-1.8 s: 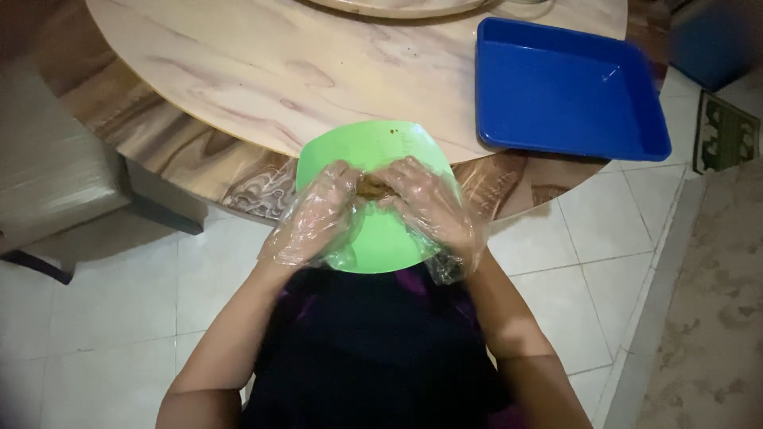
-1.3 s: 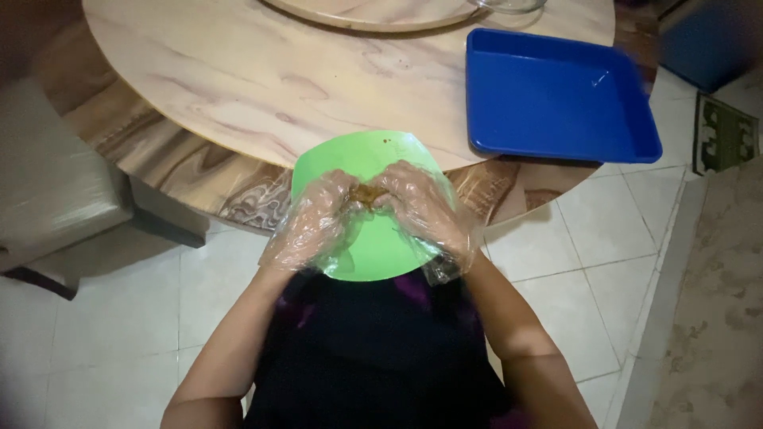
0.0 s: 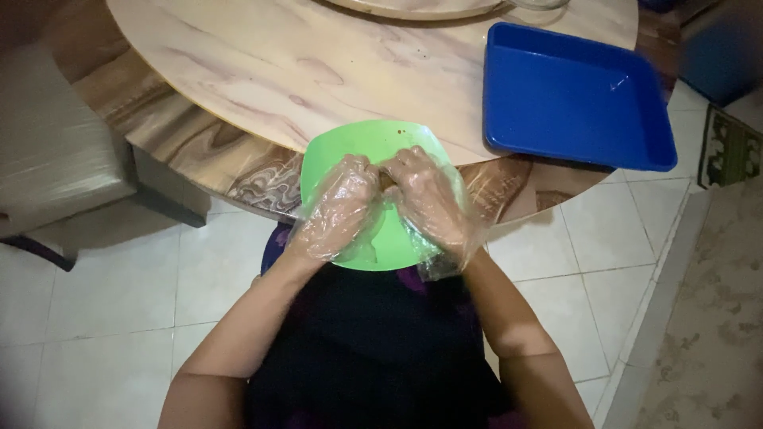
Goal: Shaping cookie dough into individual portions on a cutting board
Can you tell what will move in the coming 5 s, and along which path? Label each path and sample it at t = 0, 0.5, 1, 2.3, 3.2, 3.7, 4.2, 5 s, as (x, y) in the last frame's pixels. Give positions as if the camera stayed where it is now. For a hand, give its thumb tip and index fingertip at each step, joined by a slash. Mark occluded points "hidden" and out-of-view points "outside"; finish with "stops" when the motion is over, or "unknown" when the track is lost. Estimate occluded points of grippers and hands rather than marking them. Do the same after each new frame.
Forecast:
left hand: (366, 193)/(364, 192) (379, 185)/(375, 188) (373, 194)/(366, 182) (404, 223)/(372, 192) (392, 201)/(383, 192) (383, 190)/(379, 175) (387, 195)/(386, 177) (377, 199)/(374, 196)
right hand: (384, 192)/(387, 180) (389, 181)/(388, 183) (403, 186)/(401, 160) (375, 228)/(370, 160) (395, 191)/(384, 170) (408, 199)/(400, 162) (385, 202)/(380, 165) (393, 193)/(391, 186)

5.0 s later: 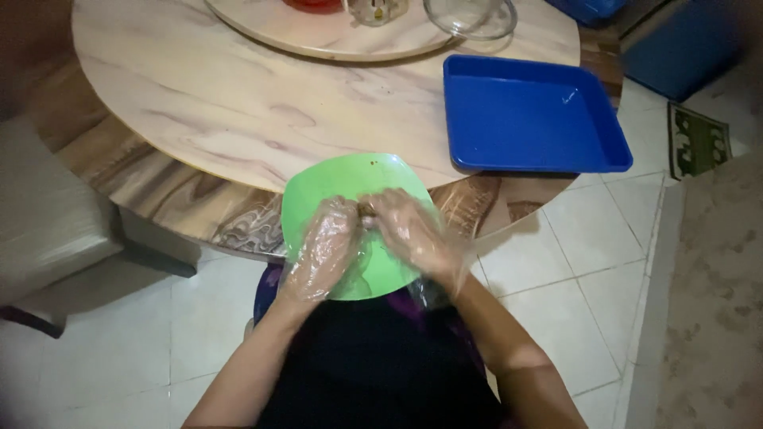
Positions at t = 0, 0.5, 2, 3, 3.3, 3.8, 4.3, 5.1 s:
brown cookie dough: (364, 209) (364, 216) (369, 208) (365, 198) (361, 207) (365, 206) (365, 210) (375, 221)
left hand: (356, 228)/(353, 225) (358, 223)/(359, 222) (363, 215)/(360, 216) (353, 207)/(355, 207) (356, 211)/(356, 195) (355, 220)/(354, 210) (357, 212)/(355, 222) (387, 243)/(370, 202)
right hand: (368, 221)/(366, 215) (368, 229)/(358, 204) (385, 210)/(375, 205) (373, 200)/(369, 198) (382, 213)/(366, 192) (372, 215)/(370, 202) (373, 211)/(377, 214) (368, 254)/(360, 190)

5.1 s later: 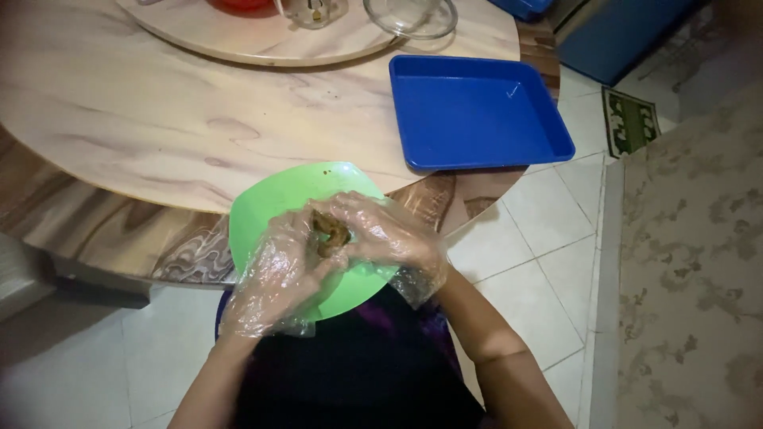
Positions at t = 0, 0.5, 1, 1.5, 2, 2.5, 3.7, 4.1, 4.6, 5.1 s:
left hand: (345, 256)/(324, 214) (332, 254)/(319, 227) (310, 251)/(313, 242) (309, 248)/(316, 234) (320, 231)/(316, 228) (313, 237)/(315, 224) (407, 281)/(386, 226) (397, 258)/(392, 260) (412, 263)/(407, 247) (390, 261)/(384, 266)
right hand: (325, 270)/(311, 203) (319, 259)/(320, 217) (335, 236)/(321, 225) (339, 233)/(323, 224) (335, 223)/(322, 207) (333, 246)/(323, 213) (395, 157)/(412, 119) (393, 156)/(444, 119) (411, 134)/(454, 107) (347, 170)/(415, 120)

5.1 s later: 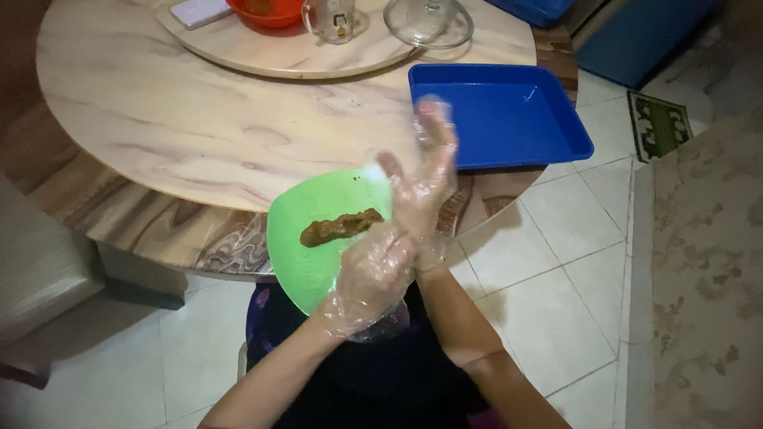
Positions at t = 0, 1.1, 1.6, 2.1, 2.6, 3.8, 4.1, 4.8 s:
left hand: (413, 244)/(407, 250) (338, 238)/(331, 227) (354, 235)/(340, 222) (362, 232)/(349, 217) (334, 237)/(344, 221) (340, 246)/(330, 191) (348, 245)/(330, 192) (344, 237)/(336, 209)
right hand: (373, 155)/(434, 109) (346, 227)/(340, 216) (360, 254)/(352, 199) (354, 229)/(345, 209) (366, 230)/(356, 220) (344, 234)/(341, 225) (362, 229)/(336, 216) (356, 237)/(344, 212)

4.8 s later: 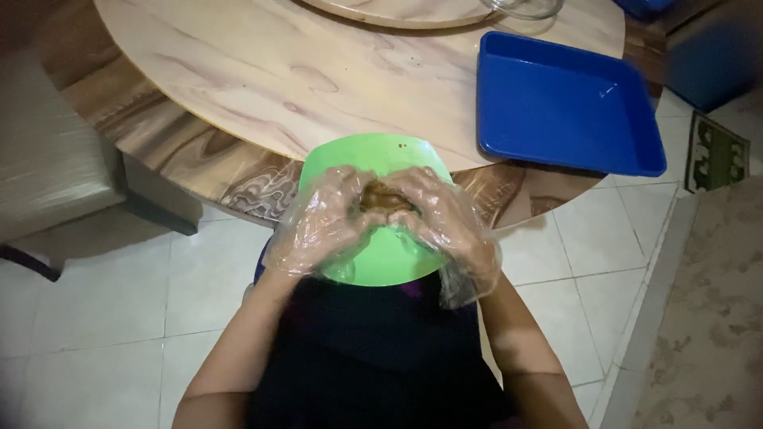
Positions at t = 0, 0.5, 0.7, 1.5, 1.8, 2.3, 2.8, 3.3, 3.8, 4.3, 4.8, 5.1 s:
left hand: (378, 213)/(376, 181) (380, 205)/(381, 195) (378, 205)/(383, 200) (375, 201)/(380, 199) (367, 214)/(369, 196) (370, 232)/(366, 195) (395, 236)/(374, 202) (381, 204)/(373, 207) (388, 201)/(377, 201) (398, 226)/(385, 208) (390, 215)/(370, 225) (381, 210)/(369, 209)
right hand: (390, 216)/(383, 186) (386, 195)/(387, 196) (391, 198)/(388, 195) (399, 198)/(390, 193) (407, 233)/(389, 184) (377, 240)/(385, 191) (375, 232)/(370, 189) (374, 216)/(383, 200) (381, 205)/(379, 199) (379, 218)/(369, 197) stops

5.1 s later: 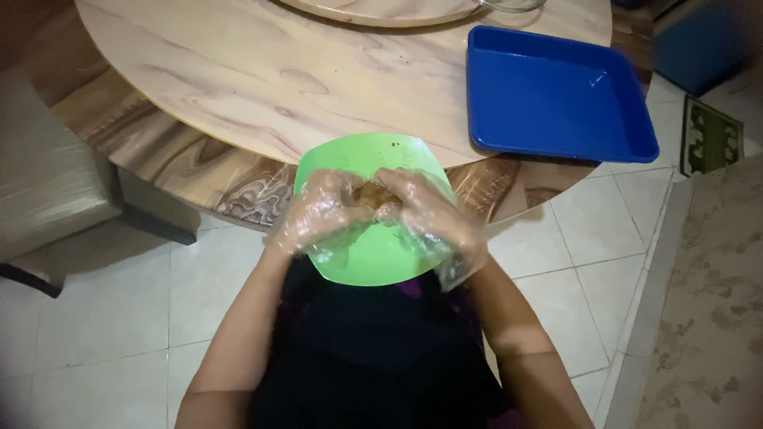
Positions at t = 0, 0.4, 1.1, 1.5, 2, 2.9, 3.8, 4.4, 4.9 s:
left hand: (376, 210)/(365, 209) (376, 196)/(365, 189) (363, 195)/(364, 189) (357, 202)/(357, 199) (362, 199)/(359, 197) (381, 200)/(373, 188) (364, 197)/(374, 198) (381, 224)/(383, 182) (358, 213)/(364, 197)
right hand: (375, 213)/(366, 196) (379, 231)/(376, 176) (392, 188)/(385, 190) (402, 189)/(385, 192) (409, 193)/(385, 189) (402, 196)/(390, 194) (396, 193)/(391, 196) (396, 186)/(390, 171) (382, 204)/(377, 194)

